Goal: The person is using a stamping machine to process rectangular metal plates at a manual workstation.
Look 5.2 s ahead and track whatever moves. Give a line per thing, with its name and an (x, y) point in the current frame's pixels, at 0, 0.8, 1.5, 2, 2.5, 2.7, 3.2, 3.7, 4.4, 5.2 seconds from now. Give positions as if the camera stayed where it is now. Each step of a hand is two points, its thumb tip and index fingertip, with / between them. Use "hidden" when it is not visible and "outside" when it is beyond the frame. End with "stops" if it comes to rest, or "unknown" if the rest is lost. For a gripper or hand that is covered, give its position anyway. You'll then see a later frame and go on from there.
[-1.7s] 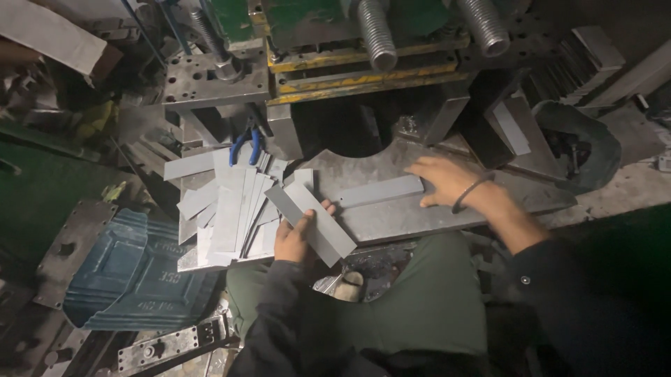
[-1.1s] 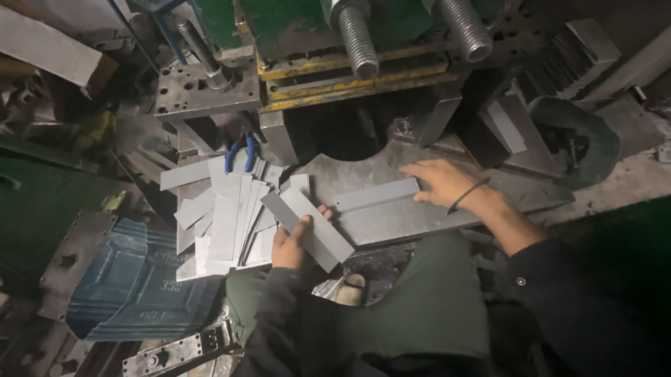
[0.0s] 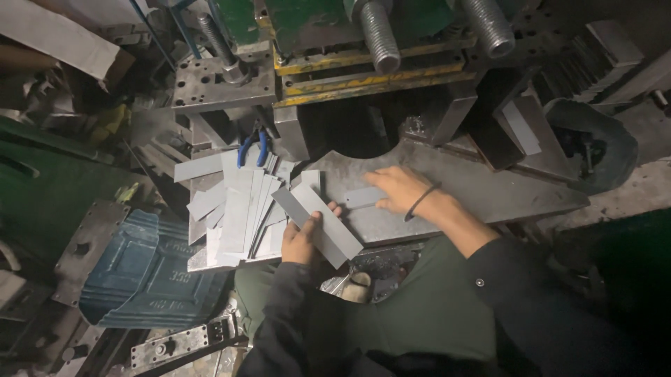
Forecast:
rectangular metal plate: (327, 220) (331, 221) (364, 123) (359, 72) (351, 73) (355, 72) (361, 74) (372, 124) (387, 190) (386, 189)
rectangular metal plate: (299, 215) (305, 215) (320, 230) (319, 229) (318, 230) (316, 229) (324, 218) (329, 225) (328, 226) (343, 225)
rectangular metal plate: hidden hidden hidden hidden hidden hidden (296, 199) (301, 200) (296, 202) (312, 199)
left hand: (316, 214)/(314, 207) (327, 210)/(325, 205) (312, 204)/(324, 200) (312, 204)/(323, 199) (312, 203)/(321, 199) (304, 205)/(314, 197) (309, 202)/(311, 210) (315, 202)/(320, 204) (313, 203)/(316, 204) (329, 206)/(322, 206)
right hand: (381, 208)/(367, 184) (364, 198)/(354, 174) (383, 113)/(385, 112) (380, 77)/(393, 80) (386, 81)/(401, 78) (386, 82)/(396, 81) (391, 85)/(388, 83) (387, 70)/(406, 88) (399, 191)/(403, 203) (425, 198)/(425, 163)

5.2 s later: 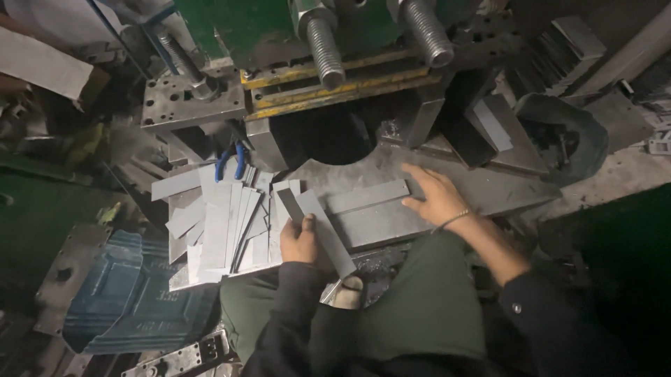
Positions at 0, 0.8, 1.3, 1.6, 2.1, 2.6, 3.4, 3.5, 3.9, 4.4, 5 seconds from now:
rectangular metal plate: (367, 196) (344, 205) (330, 211) (347, 192) stops
rectangular metal plate: (327, 235) (320, 244) (321, 246) (322, 244) (325, 241) (324, 224) (329, 85) (329, 85) (329, 84) (332, 83) hidden
rectangular metal plate: (295, 210) (287, 226) (290, 228) (291, 226) (295, 226) (291, 212) (299, 230) stops
left hand: (312, 217)/(306, 217) (305, 220)/(306, 224) (312, 219)/(312, 223) (309, 221)/(310, 224) (307, 226)/(307, 229) (306, 200)/(308, 208) (291, 217)/(299, 209) (292, 218)/(300, 209) (292, 218)/(300, 210) (286, 217)/(285, 213) (289, 222)/(291, 213)
right hand: (405, 202)/(403, 167) (361, 213)/(348, 184) (357, 213)/(345, 191) (348, 215)/(337, 184) (342, 210)/(331, 180) (331, 217)/(332, 216) (351, 88)/(365, 87) (349, 89)/(365, 85) (358, 90)/(371, 86) (358, 88)/(367, 86) (358, 86)/(365, 85)

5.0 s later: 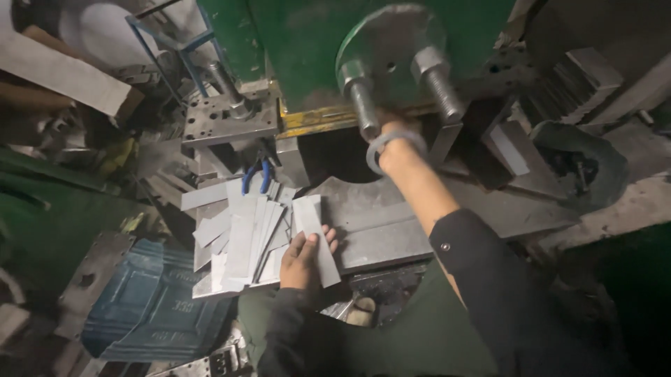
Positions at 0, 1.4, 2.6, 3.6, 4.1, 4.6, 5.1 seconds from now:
rectangular metal plate: (318, 244) (347, 225) (361, 217) (343, 236) (343, 239) (353, 251) (365, 266)
left hand: (310, 238)/(312, 229) (345, 237)/(330, 230) (344, 219)/(349, 214) (343, 222)/(348, 213) (344, 228)/(341, 220) (339, 227)/(333, 221) (370, 217)/(368, 222)
right hand: (381, 111)/(387, 111) (425, 221)/(433, 199) (427, 220)/(417, 194) (439, 219)/(431, 192) (444, 219)/(438, 197) (448, 219)/(437, 198) (379, 234)/(370, 237)

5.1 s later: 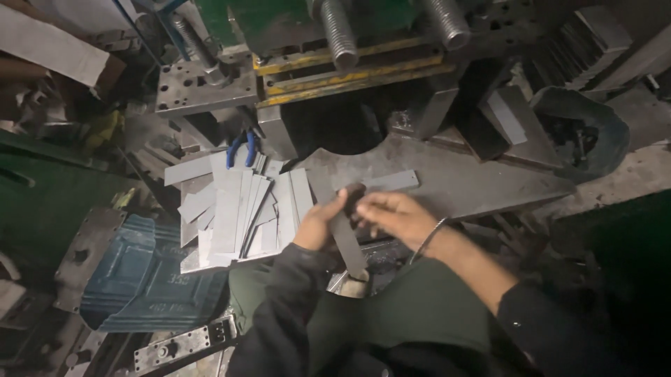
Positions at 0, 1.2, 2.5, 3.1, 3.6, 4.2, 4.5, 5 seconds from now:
rectangular metal plate: (347, 239) (337, 70) (382, 186) (375, 189) stops
left hand: (352, 189)/(351, 194) (316, 198)/(315, 193) (312, 201)/(312, 194) (327, 203)/(334, 176) (324, 195)/(333, 177) (326, 200)/(316, 186) (321, 198)/(321, 192) (320, 198)/(316, 193)
right hand: (361, 206)/(353, 209) (368, 77)/(380, 79) (379, 190)/(385, 190) (400, 201)/(389, 169) (412, 193)/(399, 163) (429, 182)/(434, 151) (427, 181)/(422, 167) (431, 195)/(417, 173)

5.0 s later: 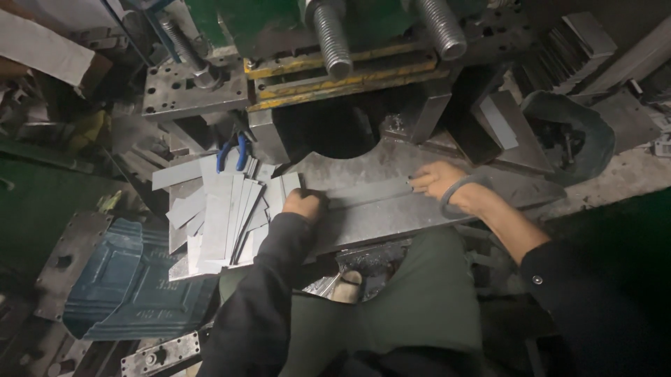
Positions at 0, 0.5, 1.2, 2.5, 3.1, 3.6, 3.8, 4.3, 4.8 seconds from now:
small stack of metal plates: (281, 195) (281, 195) (281, 195) (284, 222) (278, 222) (281, 217) (285, 216) (279, 215) (289, 214)
left hand: (316, 199)/(312, 194) (330, 192)/(330, 185) (324, 208)/(311, 185) (251, 282)/(276, 274) (280, 252)/(282, 257) (288, 255)/(278, 266) (286, 268)/(271, 252) (271, 273)/(271, 250) (230, 240)/(229, 237)
right hand: (427, 196)/(412, 174) (413, 195)/(402, 171) (420, 196)/(427, 161) (284, 186)/(280, 176) (278, 178)/(275, 178) (292, 178)/(293, 171) (295, 177)/(294, 165) (297, 244)/(286, 228) (302, 244)/(296, 229)

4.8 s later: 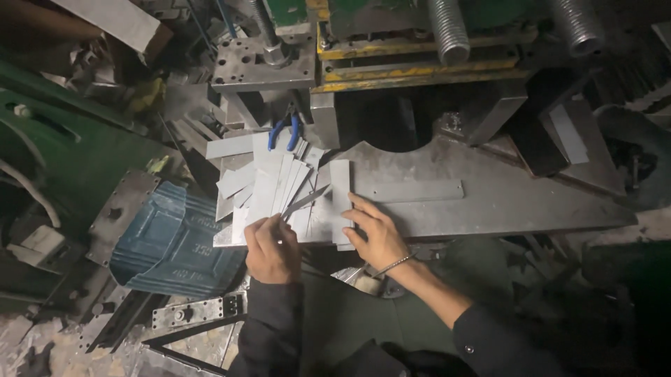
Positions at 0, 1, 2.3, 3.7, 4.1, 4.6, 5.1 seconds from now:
left hand: (279, 219)/(279, 216) (325, 236)/(324, 219) (330, 185)/(336, 150) (324, 184)/(323, 171) (325, 180)/(321, 170) (325, 217)/(325, 204) (324, 194)/(317, 189)
right hand: (346, 233)/(341, 217) (359, 221)/(358, 209) (364, 269)/(359, 251) (347, 190)/(360, 168) (339, 180)/(340, 179) (347, 217)/(355, 211) (365, 195)/(354, 199)

